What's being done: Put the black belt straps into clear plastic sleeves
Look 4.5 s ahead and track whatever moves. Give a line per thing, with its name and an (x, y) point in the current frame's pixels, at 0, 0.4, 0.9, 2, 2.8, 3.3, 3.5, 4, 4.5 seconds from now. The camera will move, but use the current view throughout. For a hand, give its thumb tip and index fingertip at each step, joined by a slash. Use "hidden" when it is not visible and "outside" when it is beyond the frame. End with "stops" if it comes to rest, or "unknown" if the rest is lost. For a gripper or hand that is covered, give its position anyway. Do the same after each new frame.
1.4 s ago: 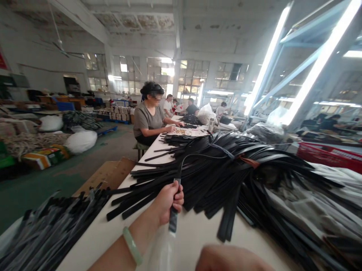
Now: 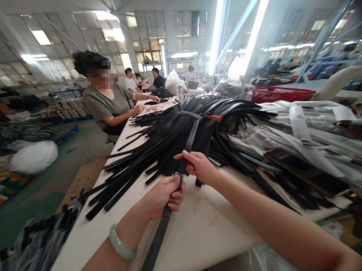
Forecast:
black belt strap: (180, 178) (181, 174) (178, 188) (173, 188) (172, 204) (163, 227) (154, 249) (155, 269) (158, 233)
clear plastic sleeve: (162, 230) (165, 216) (166, 227) (162, 218) (166, 219) (161, 234) (154, 253) (155, 269) (157, 236)
left hand: (182, 175)/(182, 189) (184, 177)/(181, 191) (179, 182)/(182, 192) (177, 176)/(184, 184) (183, 183)/(186, 187) (180, 178)/(179, 183) (178, 178)/(178, 183) (179, 179)/(177, 186) (174, 172)/(172, 183)
right hand: (182, 154)/(176, 161) (187, 148)/(180, 154) (186, 151)/(184, 156) (184, 152)/(185, 158) (189, 147)/(190, 153) (178, 161)/(180, 167) (176, 167)/(175, 172) (177, 170)/(181, 178) (174, 168)/(178, 173)

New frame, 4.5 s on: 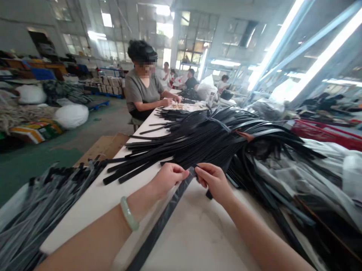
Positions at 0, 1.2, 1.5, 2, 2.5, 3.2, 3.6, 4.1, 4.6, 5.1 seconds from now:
clear plastic sleeve: hidden hidden hidden hidden (274, 170) (212, 157) (178, 177) (157, 169) (176, 184) (178, 174)
right hand: (194, 168)/(196, 174) (190, 179)/(190, 175) (203, 162)/(203, 162) (269, 165)/(266, 163) (295, 171)/(288, 170) (195, 172)/(189, 158) (182, 186)/(177, 182) unknown

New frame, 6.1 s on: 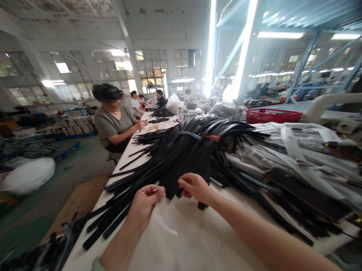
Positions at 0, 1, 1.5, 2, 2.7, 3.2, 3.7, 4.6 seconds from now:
clear plastic sleeve: (165, 226) (169, 240) (166, 242) (163, 250) (153, 236) (152, 231) (157, 242) (154, 244)
black belt strap: (189, 166) (192, 165) (185, 166) (184, 173) (180, 181) (178, 186) (178, 188) (168, 202)
left hand: (167, 191)/(162, 191) (177, 209)/(173, 190) (178, 206)/(173, 189) (178, 211)/(174, 193) (171, 200)/(173, 213) (170, 195)/(173, 208) (175, 197)/(178, 211) (170, 194)/(173, 203)
right hand: (176, 183)/(177, 189) (184, 190)/(181, 188) (177, 195)/(172, 191) (178, 184)/(176, 179) (176, 192)/(171, 182) (181, 180)/(176, 176) (184, 179)/(174, 172) (175, 196)/(166, 185)

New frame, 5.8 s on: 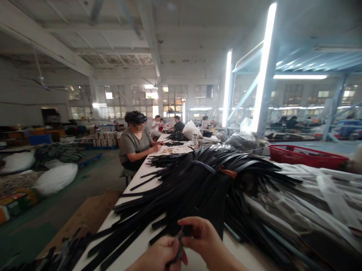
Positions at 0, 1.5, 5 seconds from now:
left hand: (182, 236)/(185, 261) outside (183, 213)/(179, 190)
right hand: (180, 245)/(179, 226) (197, 233)/(197, 225) unknown

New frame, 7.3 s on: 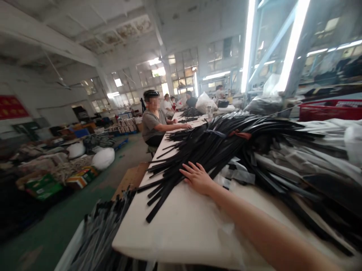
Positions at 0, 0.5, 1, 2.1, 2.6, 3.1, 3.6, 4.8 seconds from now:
clear plastic sleeve: hidden (174, 192) (182, 192) (176, 203) (173, 199) (174, 200) (174, 200) (171, 210)
black belt strap: hidden hidden hidden (226, 151) (215, 149) (216, 152) (217, 152) (213, 156)
right hand: (185, 177)/(179, 168) (184, 168)/(182, 170) (183, 174)/(182, 178) (213, 158)/(211, 159) (194, 161)/(195, 164) (189, 169)/(192, 172) (188, 168)/(192, 171) (200, 169)/(201, 171)

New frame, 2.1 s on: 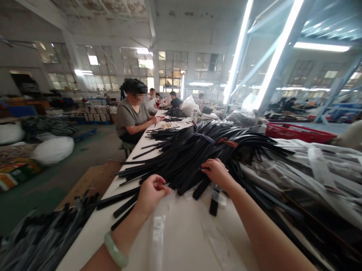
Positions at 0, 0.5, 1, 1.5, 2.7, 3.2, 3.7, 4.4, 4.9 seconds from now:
clear plastic sleeve: (158, 233) (154, 227) (157, 230) (156, 230) (149, 247) (141, 255) outside (163, 237) (154, 255)
black belt strap: (218, 162) (215, 161) (214, 164) (215, 164) (207, 168) (199, 178) (199, 186) (193, 189) (188, 192)
left hand: (172, 189)/(165, 183) (167, 186)/(165, 180) (170, 187)/(167, 181) (171, 188)/(169, 182) (176, 196)/(172, 189) (183, 218)/(182, 204) (199, 219)/(194, 203) (188, 199)/(185, 213) (186, 197)/(186, 210)
right hand: (203, 169)/(200, 169) (188, 173)/(188, 177) (179, 182)/(183, 187) (178, 182)/(182, 186) (191, 183)/(192, 185) (193, 185)/(195, 189) (187, 204)/(193, 207) (190, 188)/(192, 191) (192, 176)/(196, 183)

